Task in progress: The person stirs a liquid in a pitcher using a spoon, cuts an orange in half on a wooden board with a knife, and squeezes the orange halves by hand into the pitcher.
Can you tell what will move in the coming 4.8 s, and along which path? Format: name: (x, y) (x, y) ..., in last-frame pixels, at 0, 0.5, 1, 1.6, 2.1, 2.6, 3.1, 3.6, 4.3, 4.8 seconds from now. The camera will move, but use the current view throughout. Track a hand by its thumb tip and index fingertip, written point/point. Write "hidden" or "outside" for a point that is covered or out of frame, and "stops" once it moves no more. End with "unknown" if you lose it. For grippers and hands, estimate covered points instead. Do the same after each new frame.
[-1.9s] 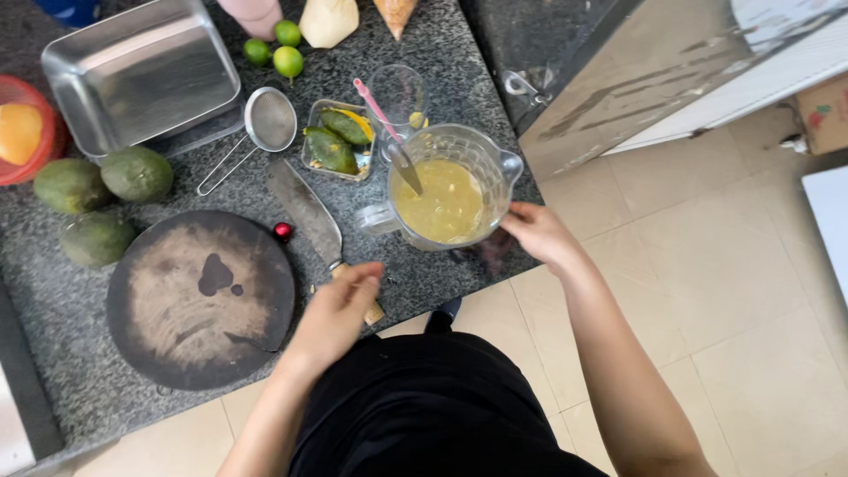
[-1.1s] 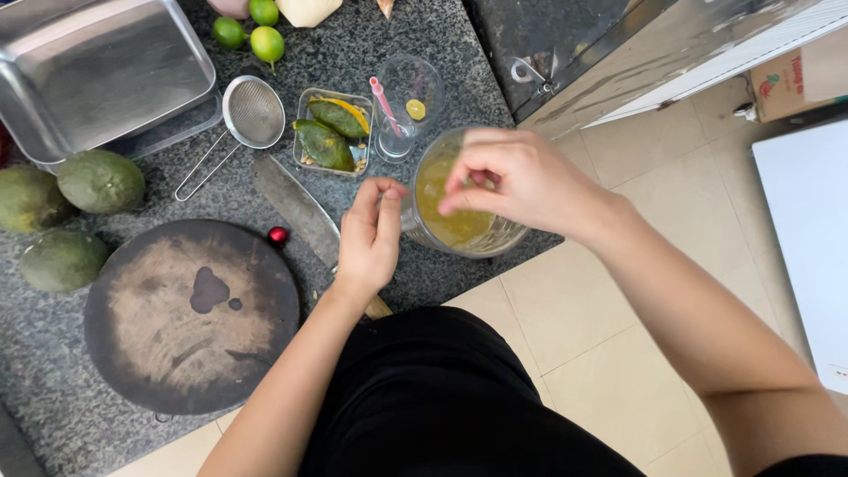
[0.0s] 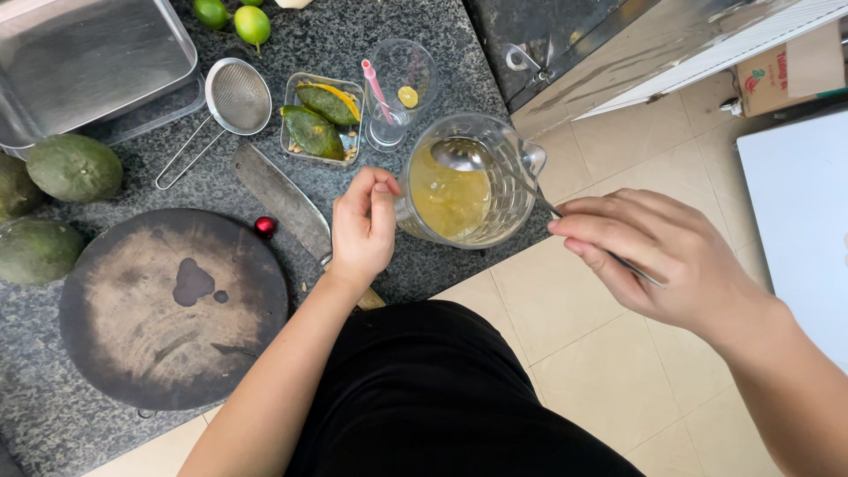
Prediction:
perforated steel ladle: (535, 195) (521, 199) (563, 189) (595, 201) (636, 205) (634, 215) (635, 209) (600, 204) (592, 158) (358, 133)
left hand: (383, 184)/(393, 191) (383, 183)/(395, 193) (383, 184)/(394, 195) (404, 181)/(401, 160) (464, 173)/(443, 143) (480, 166)/(435, 125) (452, 164)/(428, 124) (412, 180)/(395, 156) (290, 182)/(279, 170) (245, 221)/(230, 208)
right hand: (564, 247)/(554, 228) (549, 233)/(541, 219) (620, 208)/(607, 192) (673, 219)/(650, 214) (752, 228)/(712, 226) (748, 247)/(717, 231) (749, 239)/(718, 229) (688, 206)/(658, 214) (709, 190)/(671, 185) (355, 182)/(337, 170)

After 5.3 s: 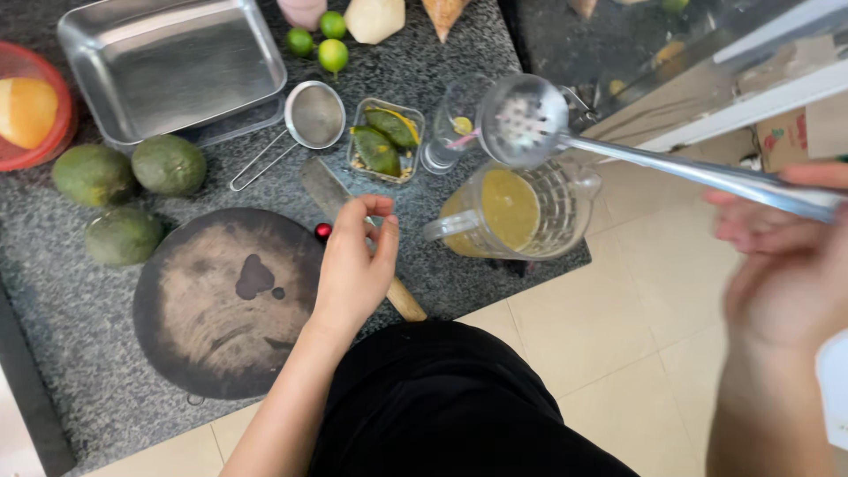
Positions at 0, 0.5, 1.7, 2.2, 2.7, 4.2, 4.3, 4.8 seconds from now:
perforated steel ladle: (649, 159) (541, 211) (533, 209) (537, 220) (546, 216) (624, 205) (619, 209) (587, 217)
tall glass with pink straw: (458, 125) (458, 125) (458, 125) (458, 125) (466, 89) (453, 64) stops
left hand: (394, 222)/(385, 206) (462, 244)/(461, 195) (464, 249)/(465, 195) (443, 185)/(401, 103) (476, 128)/(428, 44) (463, 211)/(453, 183) stops
right hand: (835, 199)/(769, 194) (562, 254)/(550, 236) (528, 208)/(523, 210) (528, 218)/(522, 224) (542, 215)/(542, 227) (703, 224)/(687, 207) (663, 250)/(658, 220) (618, 254)/(611, 232)

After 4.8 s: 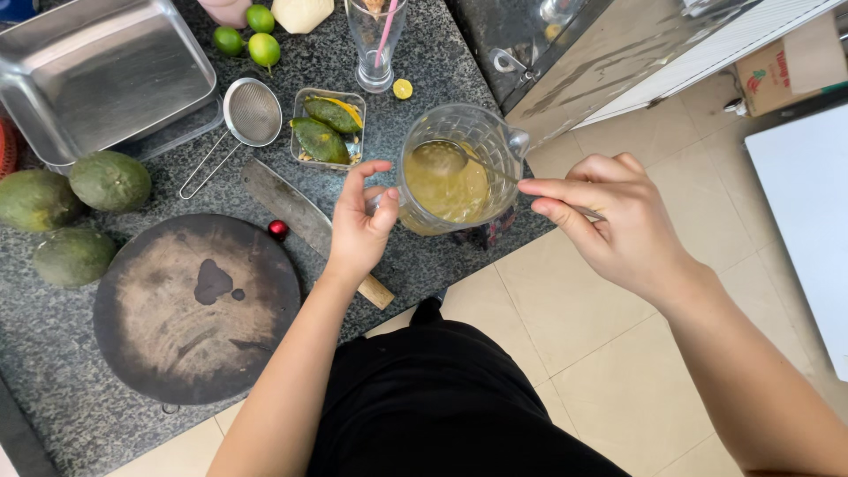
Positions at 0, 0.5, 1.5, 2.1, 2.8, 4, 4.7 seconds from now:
perforated steel ladle: (501, 176) (509, 181) (511, 188) (562, 172) (528, 175) (554, 184) (510, 169)
right hand: (535, 210)/(526, 189) (543, 216)/(530, 197) (549, 208)/(534, 195) (641, 131)/(615, 137) (561, 225)/(546, 205) (600, 158)/(602, 177) (541, 133)/(536, 154)

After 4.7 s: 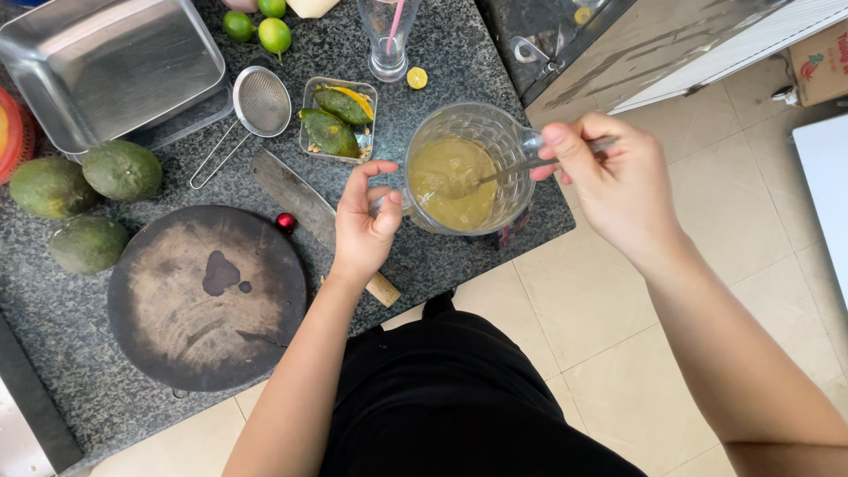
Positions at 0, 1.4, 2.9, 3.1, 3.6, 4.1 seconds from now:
perforated steel ladle: (519, 168) (548, 167) (547, 157) (551, 155) (568, 152) (591, 139)
clear pitcher with juice: (466, 170) (476, 179) stops
left hand: (401, 194)/(389, 168) (396, 195)/(397, 191) stops
right hand: (554, 130)/(548, 153) (607, 149)/(586, 144) (591, 160)/(582, 150) (600, 144)/(586, 132) (644, 115)/(624, 117) (674, 124)/(652, 118)

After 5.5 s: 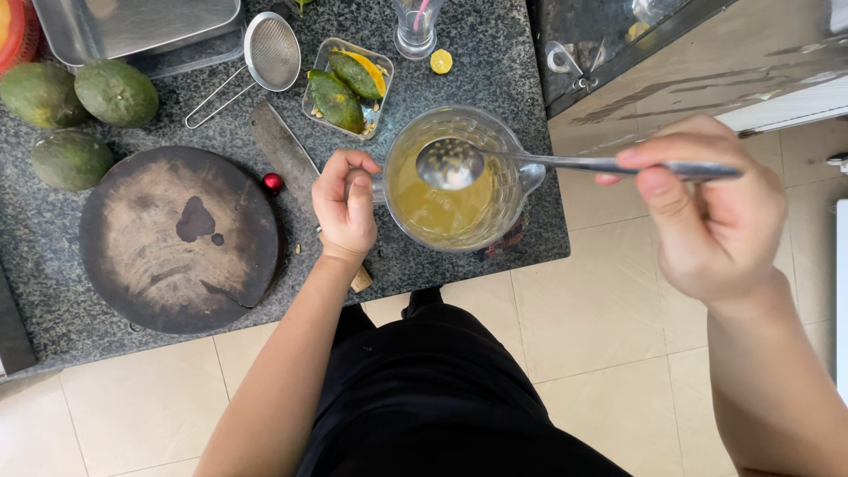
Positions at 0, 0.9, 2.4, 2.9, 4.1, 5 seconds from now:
perforated steel ladle: (563, 162) (486, 194) (529, 135) (541, 135) (569, 193) (621, 181)
clear pitcher with juice: (454, 179) (456, 182) (456, 173) (460, 174) (461, 160) (444, 157)
left hand: (364, 176)/(371, 172) (365, 176)/(374, 174) (362, 173)/(371, 168) (366, 173)/(373, 169) (372, 158)/(380, 161) (303, 170)/(302, 143)
right hand: (640, 172)/(632, 157) (504, 195)/(496, 182) (582, 101)/(569, 99) (634, 71)/(615, 79) (672, 208)/(659, 206) (771, 229)/(739, 222)

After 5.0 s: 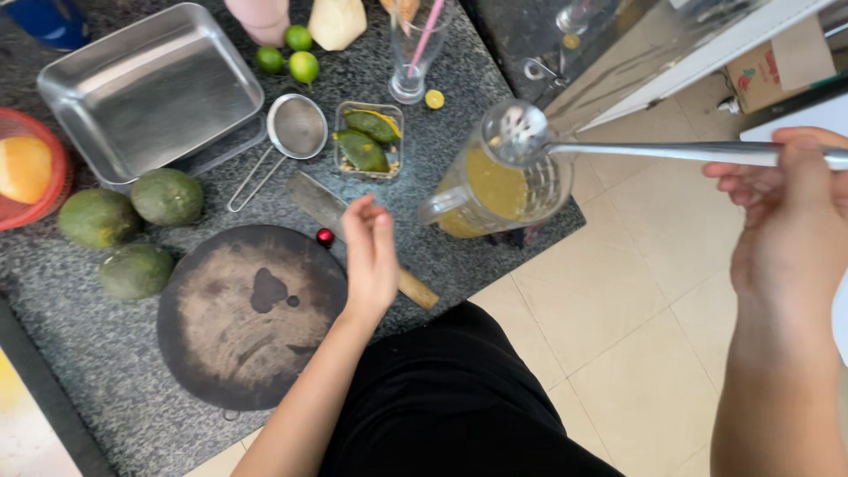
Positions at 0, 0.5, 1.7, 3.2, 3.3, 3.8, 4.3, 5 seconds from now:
perforated steel ladle: (649, 150) (379, 153) (602, 208) (524, 164) stops
knife with light wooden handle: (347, 231) (347, 231) (347, 231) (347, 231) (355, 246) (383, 231) (357, 264) (315, 293)
whole green orange: (136, 270) (136, 270) (136, 270) (136, 270) (136, 270) (124, 268) (200, 306) (239, 284)
left hand: (385, 219)/(374, 198) (262, 272)/(242, 252) (287, 286)/(272, 260) (245, 351)/(213, 339) (214, 339)/(171, 329) (147, 266)/(96, 266) (226, 322)/(170, 286) (262, 296)/(216, 262)
right hand: (802, 134)/(779, 138) (392, 189)/(379, 177) (679, 240)/(666, 235) (402, 304)/(394, 300) (374, 305)/(363, 286) (382, 298)/(386, 265) (349, 347)/(356, 329) (332, 377)/(297, 332)

